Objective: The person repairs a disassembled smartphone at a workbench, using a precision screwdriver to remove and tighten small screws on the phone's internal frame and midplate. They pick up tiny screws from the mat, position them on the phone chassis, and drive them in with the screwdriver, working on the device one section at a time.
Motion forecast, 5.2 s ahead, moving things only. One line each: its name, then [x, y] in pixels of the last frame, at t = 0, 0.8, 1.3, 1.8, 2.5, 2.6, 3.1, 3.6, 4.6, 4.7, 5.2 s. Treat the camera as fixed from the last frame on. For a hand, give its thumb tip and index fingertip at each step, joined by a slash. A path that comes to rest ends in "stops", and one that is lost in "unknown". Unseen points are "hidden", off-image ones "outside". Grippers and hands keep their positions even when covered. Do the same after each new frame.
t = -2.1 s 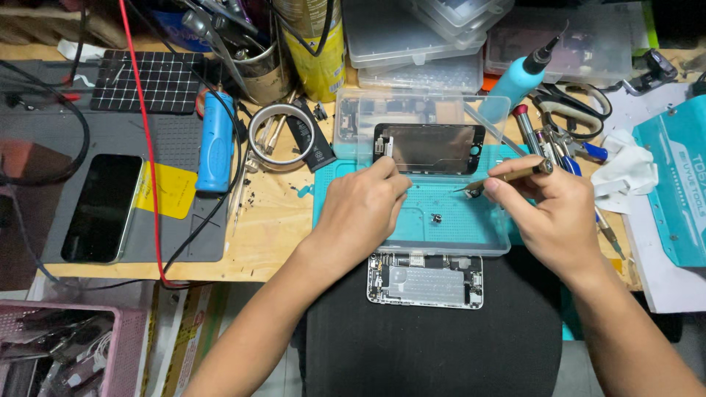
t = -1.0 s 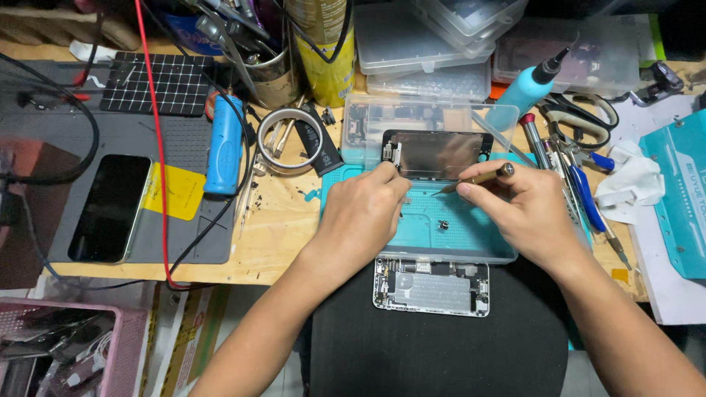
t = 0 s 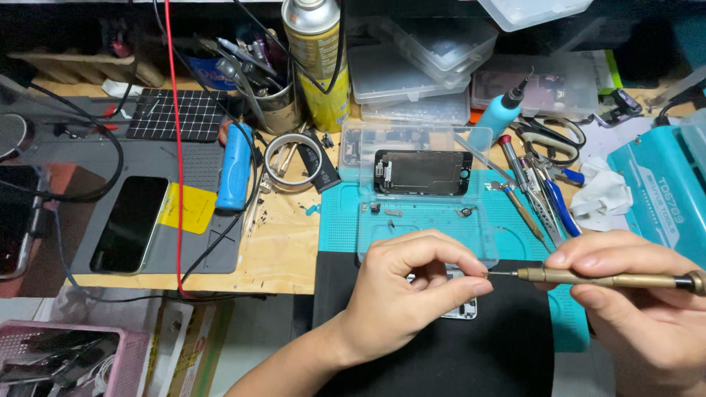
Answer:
brass precision screwdriver: [598, 279] [598, 292] [575, 287] [525, 288] [503, 282] [499, 282] [506, 276] [502, 273] [473, 196] [460, 193] [472, 193]
left hand: [482, 288]/[476, 278] [477, 284]/[476, 279] [450, 289]/[451, 258] [455, 331]/[464, 292] [459, 329]/[463, 293] [458, 328]/[463, 294] [462, 327]/[465, 294] [463, 327]/[459, 300] [466, 319]/[464, 287] [449, 289]/[444, 263] [398, 222]/[397, 204]
right hand: [577, 291]/[585, 274] [571, 298]/[570, 275] [555, 294]/[563, 268] [507, 297]/[534, 256] [496, 291]/[506, 255] [489, 291]/[500, 254] [494, 285]/[503, 249] [492, 282]/[499, 246] [465, 206]/[466, 190] [455, 202]/[458, 188] [466, 203]/[470, 184]

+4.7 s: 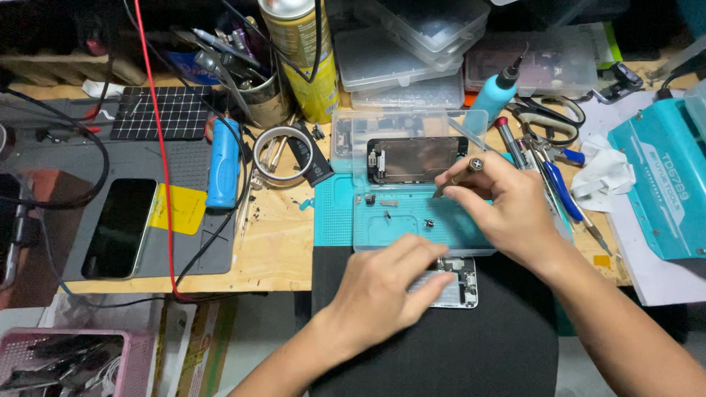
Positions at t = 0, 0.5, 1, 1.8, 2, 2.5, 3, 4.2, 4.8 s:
brass precision screwdriver: [457, 180] [468, 179] [577, 239] [577, 246] [575, 246] [585, 263] [583, 266] [543, 285] [516, 288]
left hand: [447, 279]/[442, 253] [393, 213]/[391, 195] [468, 272]/[464, 254] [477, 267]/[470, 260] [473, 265]/[466, 261] [470, 265]/[465, 261] [469, 262]/[461, 259] [464, 323]/[468, 292] [462, 315]/[466, 290]
right hand: [452, 189]/[454, 175] [463, 189]/[466, 170] [564, 248]/[591, 219] [571, 255]/[593, 242] [568, 256]/[590, 242] [567, 265]/[606, 248] [564, 268]/[602, 248] [527, 291]/[563, 243] [504, 295]/[521, 257]

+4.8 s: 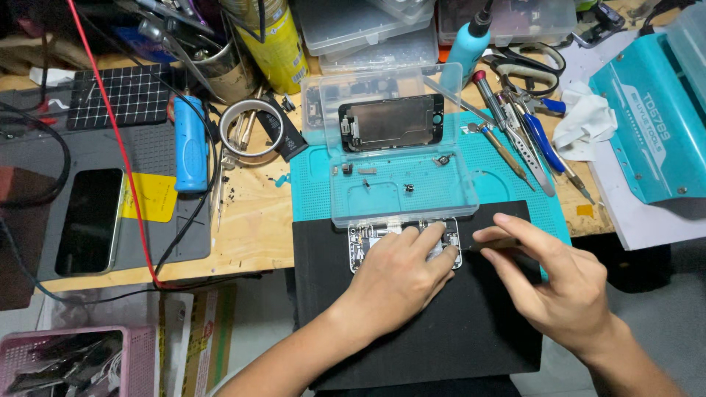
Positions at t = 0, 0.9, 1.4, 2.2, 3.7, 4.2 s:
brass precision screwdriver: [499, 245] [495, 242] [493, 241] [531, 241] [528, 248] [496, 243]
left hand: [448, 277]/[451, 252] [447, 277]/[451, 250] [448, 275]/[451, 250] [459, 268]/[451, 262] [456, 263]/[449, 258] [446, 281]/[450, 251]
right hand: [488, 253]/[502, 213] [484, 251]/[494, 210] [481, 252]/[490, 211] [525, 250]/[570, 194] [514, 260]/[563, 209] [485, 250]/[498, 212]

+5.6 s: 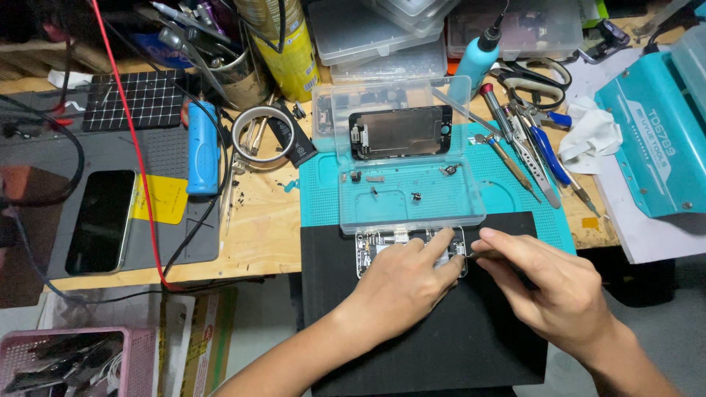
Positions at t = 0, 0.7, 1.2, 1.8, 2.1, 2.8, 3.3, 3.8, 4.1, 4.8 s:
brass precision screwdriver: [493, 254] [493, 251] [492, 249] [487, 253] [498, 252] [501, 250] [499, 249] [499, 250] [493, 254] [527, 241]
right hand: [482, 267]/[487, 228] [479, 251]/[484, 211] [488, 258]/[486, 221] [487, 264]/[486, 227] [497, 262]/[495, 226] [486, 255]/[500, 218] [487, 255]/[500, 215] [485, 257]/[502, 220] [486, 265]/[496, 226] [510, 254]/[554, 197]

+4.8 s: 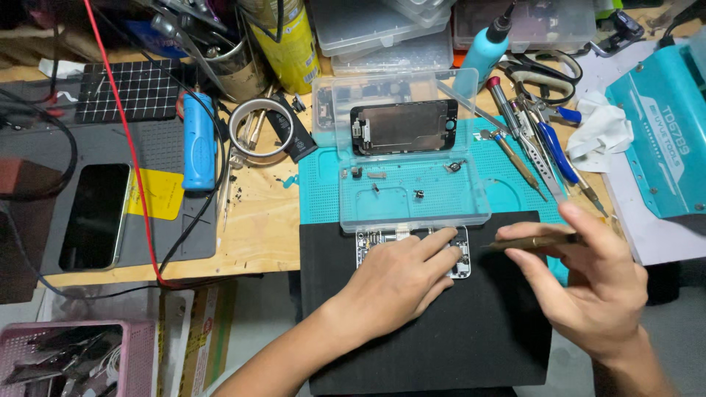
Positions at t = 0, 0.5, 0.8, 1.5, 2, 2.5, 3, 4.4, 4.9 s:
brass precision screwdriver: [533, 241] [483, 160] [462, 151] [497, 165] [527, 187] [520, 185] [508, 179] [524, 191] [521, 193]
left hand: [446, 289]/[454, 256] [395, 197]/[393, 186] [397, 184]/[402, 172] [426, 205]/[423, 182] [438, 207]/[436, 196] [436, 203]/[432, 193] [422, 193]/[413, 192] [429, 202]/[422, 198] [431, 201]/[422, 199]
right hand: [515, 255]/[563, 197] [472, 173]/[473, 154] [453, 164]/[454, 149] [489, 177]/[489, 156] [514, 197]/[520, 174] [506, 196]/[512, 174] [494, 190]/[500, 167] [506, 204]/[521, 178] [502, 204]/[516, 179]

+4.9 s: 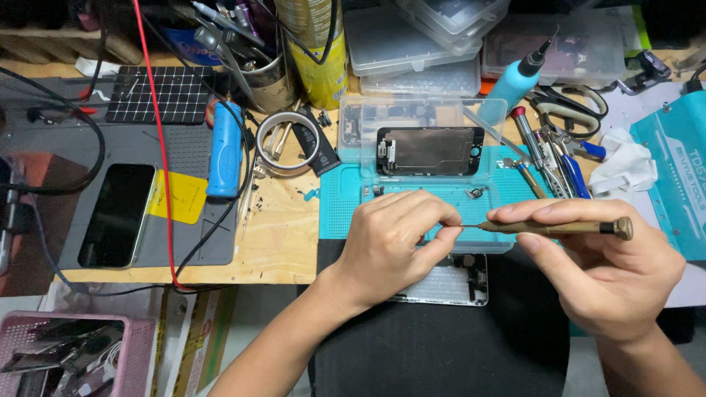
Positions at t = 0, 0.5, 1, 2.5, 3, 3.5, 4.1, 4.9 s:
brass precision screwdriver: [548, 227] [541, 229] [551, 226] [518, 295] [513, 294] [514, 291] [513, 294] [506, 292]
left hand: [456, 227]/[447, 225] [453, 230]/[445, 227] [445, 218]/[437, 216] [463, 313]/[467, 291] stops
right hand: [527, 236]/[544, 213] [519, 233]/[534, 210] [525, 228]/[544, 209] [509, 304]/[525, 271] [504, 305]/[514, 271] [509, 302]/[515, 271] [506, 295]/[511, 264] [500, 300]/[506, 269]

